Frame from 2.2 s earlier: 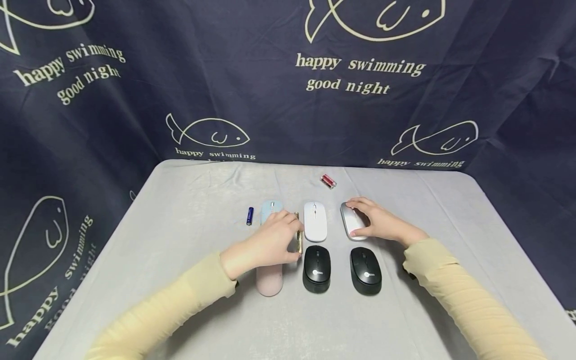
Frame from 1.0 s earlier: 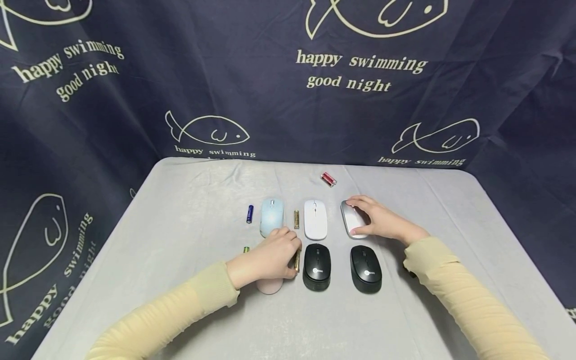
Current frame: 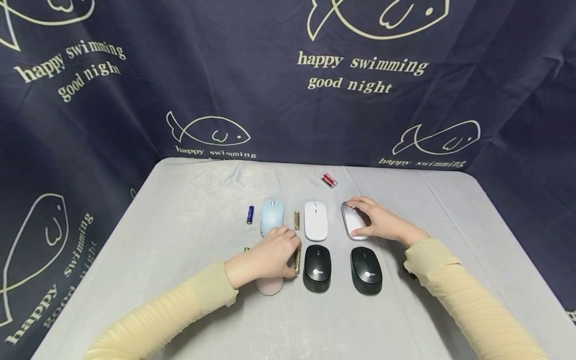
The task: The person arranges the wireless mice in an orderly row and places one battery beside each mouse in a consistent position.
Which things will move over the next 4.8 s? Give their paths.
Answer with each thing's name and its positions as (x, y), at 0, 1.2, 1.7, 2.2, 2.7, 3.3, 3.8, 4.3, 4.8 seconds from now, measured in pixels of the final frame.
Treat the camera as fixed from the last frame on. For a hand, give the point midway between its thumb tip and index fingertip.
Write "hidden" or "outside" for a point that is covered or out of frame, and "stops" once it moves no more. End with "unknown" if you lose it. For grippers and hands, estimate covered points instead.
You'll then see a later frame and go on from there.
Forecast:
left hand: (304, 264) (325, 204) (330, 181) (326, 171) (326, 171) (328, 175) (330, 181) stops

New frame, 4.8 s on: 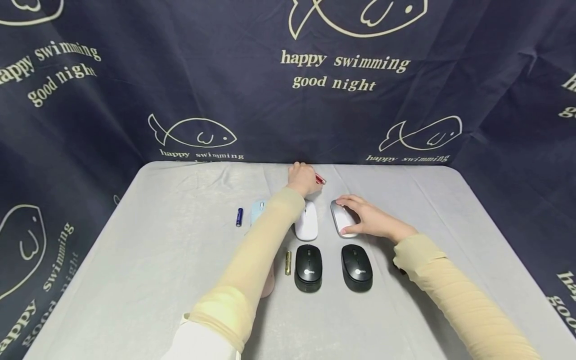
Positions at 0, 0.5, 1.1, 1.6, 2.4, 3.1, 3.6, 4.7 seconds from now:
red battery: (319, 181) (321, 181) (323, 188) (325, 204) (328, 221) stops
left hand: (321, 181) (325, 179) (329, 190) (331, 204) (334, 221) (334, 223) (334, 217) (330, 179)

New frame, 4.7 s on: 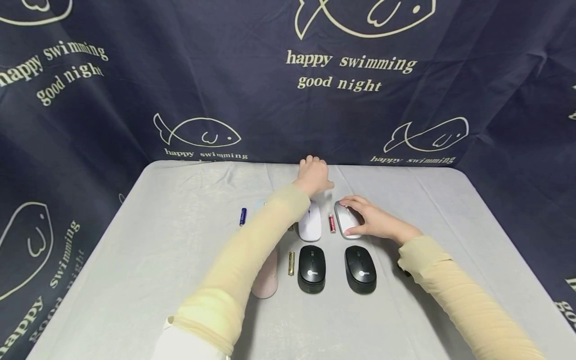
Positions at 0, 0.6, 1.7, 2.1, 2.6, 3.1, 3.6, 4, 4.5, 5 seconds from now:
red battery: hidden hidden hidden hidden hidden (330, 176) (339, 186) (342, 201) (341, 229) (339, 255)
left hand: (334, 179) (333, 177) (330, 178) (330, 178) (329, 173) (334, 175) (344, 186) (346, 202) (345, 232) (344, 259)

